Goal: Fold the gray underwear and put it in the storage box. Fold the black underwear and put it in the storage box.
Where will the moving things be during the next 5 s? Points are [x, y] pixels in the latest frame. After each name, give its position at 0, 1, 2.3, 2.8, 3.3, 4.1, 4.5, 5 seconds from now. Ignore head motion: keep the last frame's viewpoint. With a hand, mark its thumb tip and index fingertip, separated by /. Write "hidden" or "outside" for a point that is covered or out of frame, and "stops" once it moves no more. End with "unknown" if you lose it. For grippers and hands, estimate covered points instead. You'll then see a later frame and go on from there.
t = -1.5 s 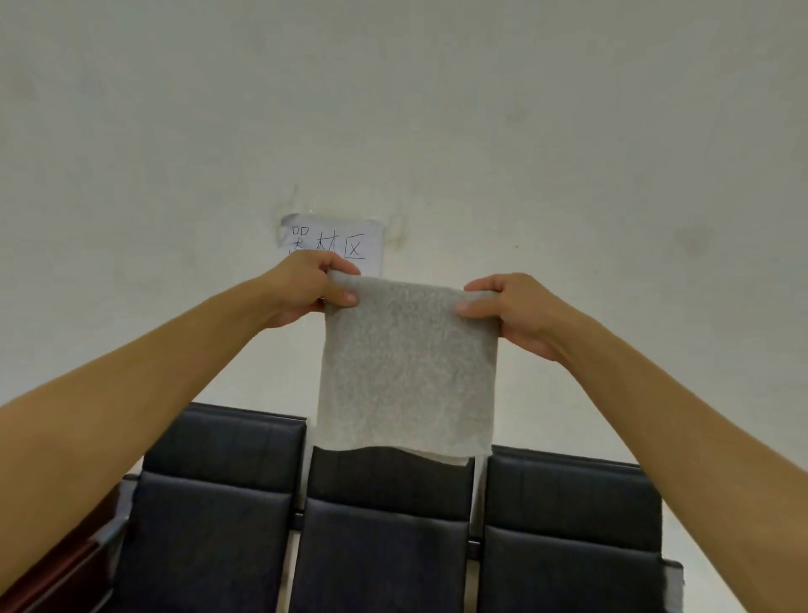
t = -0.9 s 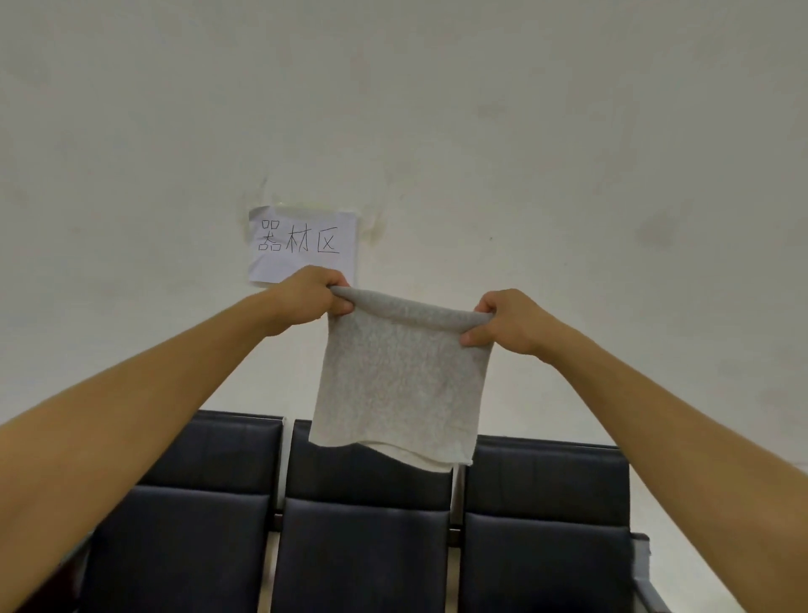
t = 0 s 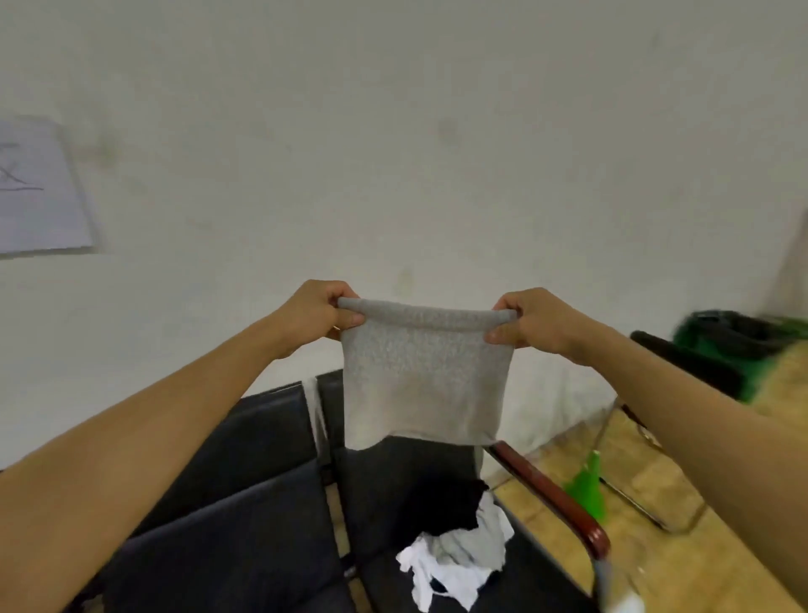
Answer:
gray underwear: [424, 375] outside outside hidden hidden hidden hidden hidden
black underwear: [442, 506] [442, 506] [442, 506] [442, 506] [461, 525] [316, 427] [124, 405] [89, 490]
left hand: [357, 320]/[360, 316] outside outside [492, 587]/[494, 543] [464, 521]/[467, 521] [291, 337]/[289, 360] outside outside
right hand: [486, 338]/[491, 334] outside outside [542, 567]/[539, 541] [476, 543]/[480, 523] [372, 328]/[366, 339] [154, 261]/[137, 283] outside

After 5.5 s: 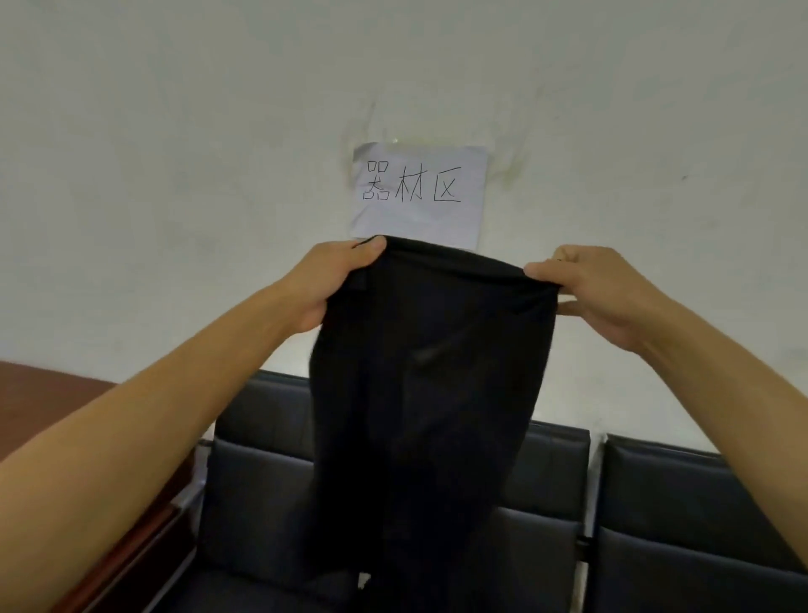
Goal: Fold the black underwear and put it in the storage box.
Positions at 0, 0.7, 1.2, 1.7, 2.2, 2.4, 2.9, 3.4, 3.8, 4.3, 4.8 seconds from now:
black underwear: [423, 404] [484, 326] [445, 313] [444, 382] [455, 291] [476, 292] [490, 333] [486, 311] [500, 310] [492, 344] [491, 347]
left hand: [389, 244]/[403, 257] [410, 174]/[410, 169] [406, 140]/[398, 134] [399, 365]/[375, 422] [436, 406]/[424, 321] [458, 375]/[444, 323] [394, 241]/[391, 272] [401, 228]/[413, 229] [372, 241]/[385, 224] [388, 270]/[388, 263] [365, 276]/[366, 266]
right hand: [522, 264]/[558, 272] [519, 293]/[520, 300] [496, 284]/[484, 306] [465, 237]/[443, 246] [471, 181]/[481, 194] [491, 181]/[498, 191] [519, 234]/[529, 246] [562, 268]/[549, 245] [598, 273]/[579, 244] [581, 273]/[565, 267] [585, 314]/[561, 323]

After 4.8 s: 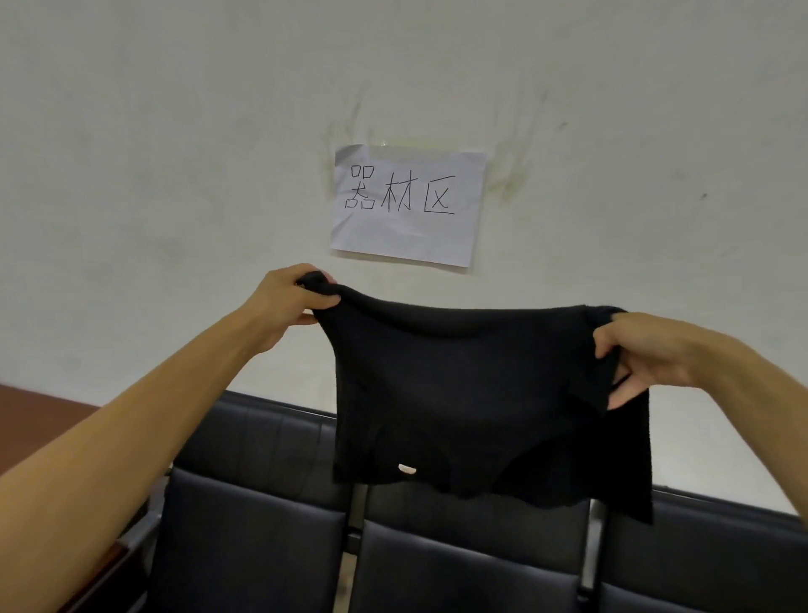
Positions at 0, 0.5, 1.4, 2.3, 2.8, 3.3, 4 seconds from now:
black underwear: [486, 398] [453, 430] [427, 423] [460, 452] [469, 513] outside hidden
left hand: [335, 301]/[337, 289] [318, 300]/[315, 298] [293, 280]/[301, 271] [308, 305]/[311, 295] [297, 336]/[310, 300] [267, 405]/[268, 377] unknown
right hand: [602, 358]/[572, 366] [556, 352]/[545, 348] [635, 386]/[600, 371] [672, 371]/[655, 344] [802, 439]/[753, 428] outside unknown

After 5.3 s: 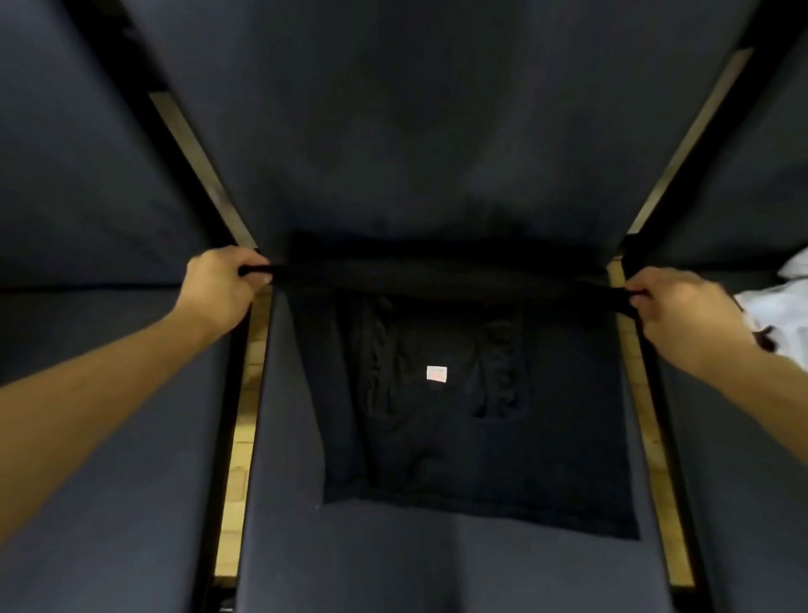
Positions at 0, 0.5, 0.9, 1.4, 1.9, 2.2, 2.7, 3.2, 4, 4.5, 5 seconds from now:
black underwear: [461, 386] [479, 457] [471, 449] [476, 454] [479, 447] [473, 454] [450, 475] [447, 472] [454, 437] [428, 418] [427, 423]
left hand: [264, 271]/[265, 264] [234, 371]/[246, 357] [271, 478]/[279, 462] [289, 501]/[283, 491] [341, 487]/[323, 466] [273, 483]/[265, 471] [222, 535]/[220, 513] [284, 396]/[277, 384] [392, 458]/[393, 374] [384, 395]/[342, 383] [364, 396]/[376, 392]
right hand: [643, 300]/[634, 291] [695, 440]/[685, 427] [649, 548]/[635, 530] [646, 546]/[638, 537] [642, 556]/[629, 534] [641, 555]/[628, 535] [663, 585]/[633, 553] [590, 397]/[593, 376] [490, 385]/[501, 361] [469, 391]/[495, 383] [453, 413]/[463, 408]

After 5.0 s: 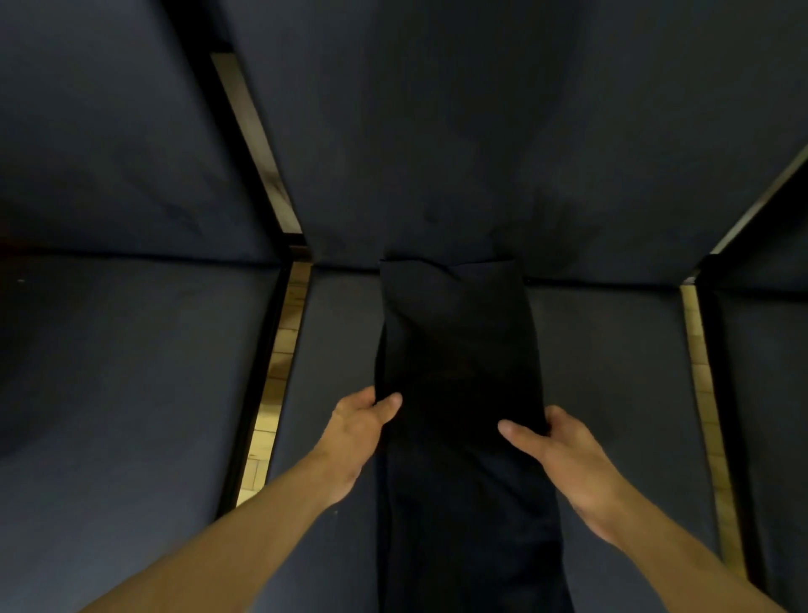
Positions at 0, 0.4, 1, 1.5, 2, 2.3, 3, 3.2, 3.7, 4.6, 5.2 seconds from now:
black underwear: [465, 436] [487, 551] hidden hidden hidden hidden hidden hidden hidden hidden outside
left hand: [397, 398]/[410, 395] [396, 463]/[426, 454] unknown
right hand: [497, 429]/[506, 425] [556, 538]/[552, 468] unknown

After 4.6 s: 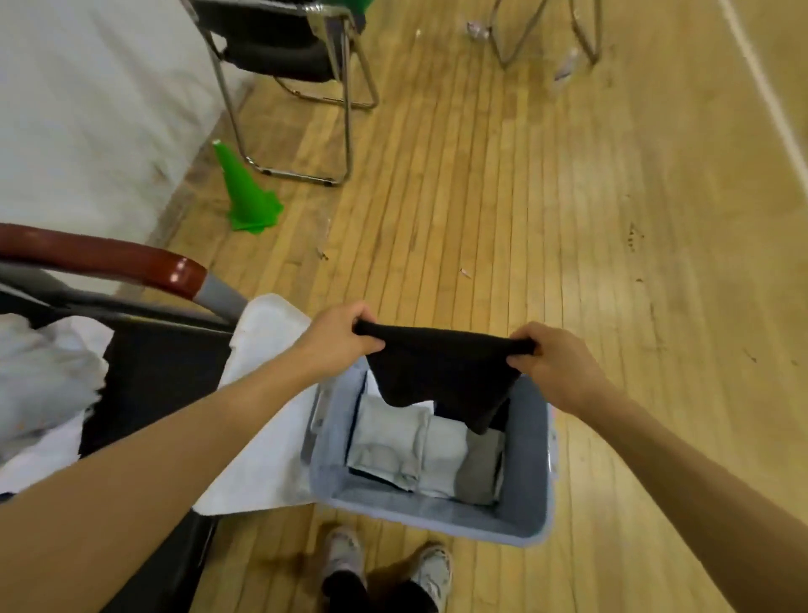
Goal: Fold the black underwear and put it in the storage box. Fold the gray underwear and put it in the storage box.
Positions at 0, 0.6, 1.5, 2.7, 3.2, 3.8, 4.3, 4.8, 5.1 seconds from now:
black underwear: [442, 369] [391, 444] [397, 410] hidden hidden hidden hidden hidden hidden
gray underwear: [40, 382] hidden hidden [45, 382] outside hidden hidden hidden hidden
left hand: [380, 342]/[374, 334] [362, 409]/[366, 409] [390, 419]/[391, 387] outside unknown
right hand: [509, 352]/[504, 345] [432, 429]/[427, 423] [397, 418]/[406, 386] outside unknown

